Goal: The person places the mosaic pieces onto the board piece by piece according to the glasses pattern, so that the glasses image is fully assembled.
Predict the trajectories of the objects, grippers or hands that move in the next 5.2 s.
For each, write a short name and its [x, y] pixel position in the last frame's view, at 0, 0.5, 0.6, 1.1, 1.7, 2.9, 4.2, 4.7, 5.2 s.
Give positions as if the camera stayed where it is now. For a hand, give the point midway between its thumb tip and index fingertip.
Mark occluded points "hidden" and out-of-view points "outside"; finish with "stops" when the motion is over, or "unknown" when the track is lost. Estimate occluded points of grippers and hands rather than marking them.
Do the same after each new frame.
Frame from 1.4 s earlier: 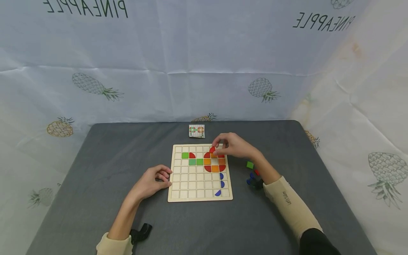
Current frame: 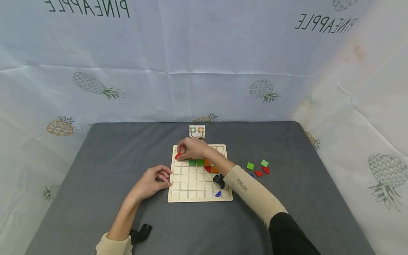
green square mosaic piece: [250, 166] [250, 166] [250, 166] [250, 166] [250, 166] [249, 166] [239, 160] [216, 157] [191, 158]
right hand: [177, 159] [179, 156] [181, 154] [207, 152] [242, 164] [253, 169] [242, 163] [218, 161] [192, 161]

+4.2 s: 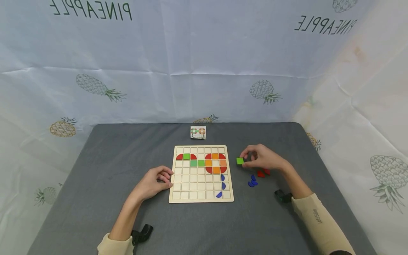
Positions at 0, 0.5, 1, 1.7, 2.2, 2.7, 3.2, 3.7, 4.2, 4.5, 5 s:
green square mosaic piece: [240, 161] [217, 158] [192, 159] [180, 164] stops
right hand: [243, 164] [219, 161] [193, 162] [180, 166] [179, 165] [182, 164] [208, 159] [244, 158] [262, 167] [267, 173] [269, 174]

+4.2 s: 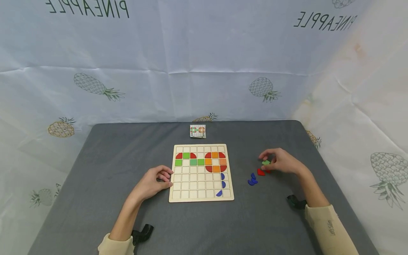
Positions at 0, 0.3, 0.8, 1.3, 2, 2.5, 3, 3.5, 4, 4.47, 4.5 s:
red quarter-circle mosaic piece: [268, 171] [268, 171] [267, 170] [266, 170] [255, 165] [216, 163] [186, 167] [178, 170] stops
right hand: [262, 166] [267, 171] [270, 173] [269, 173] [257, 169] [219, 166] [187, 170] [178, 174] stops

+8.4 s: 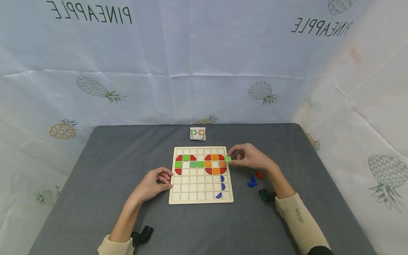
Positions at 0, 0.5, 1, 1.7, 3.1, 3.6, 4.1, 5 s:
light green square mosaic piece: [228, 159] [198, 162] [188, 171] stops
right hand: [229, 162] [199, 165] [187, 173] [187, 174] [256, 171] [262, 177] stops

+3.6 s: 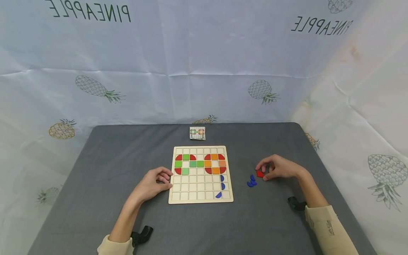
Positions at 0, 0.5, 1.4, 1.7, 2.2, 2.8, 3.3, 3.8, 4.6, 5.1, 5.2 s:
red quarter-circle mosaic piece: [260, 174] [259, 174] [258, 173] [248, 168] [217, 165] [197, 168] [197, 168] [196, 169] [193, 171] stops
right hand: [262, 177] [261, 178] [259, 178] [249, 173] [217, 168] [197, 171] stops

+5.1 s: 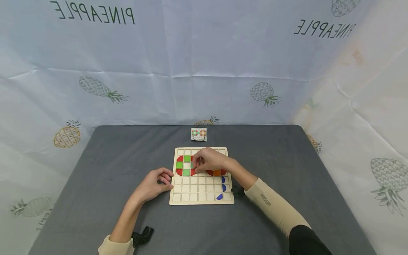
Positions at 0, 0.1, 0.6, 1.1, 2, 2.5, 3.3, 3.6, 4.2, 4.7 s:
blue semicircle mosaic piece: [253, 180] [253, 180] [253, 180] [253, 180] [252, 178] [252, 176] [246, 171] [232, 169] [195, 172] [180, 177]
right hand: [194, 173] [195, 171] [220, 168] [246, 177] [254, 180] [254, 179] [247, 175] [232, 173] [195, 175] [180, 180]

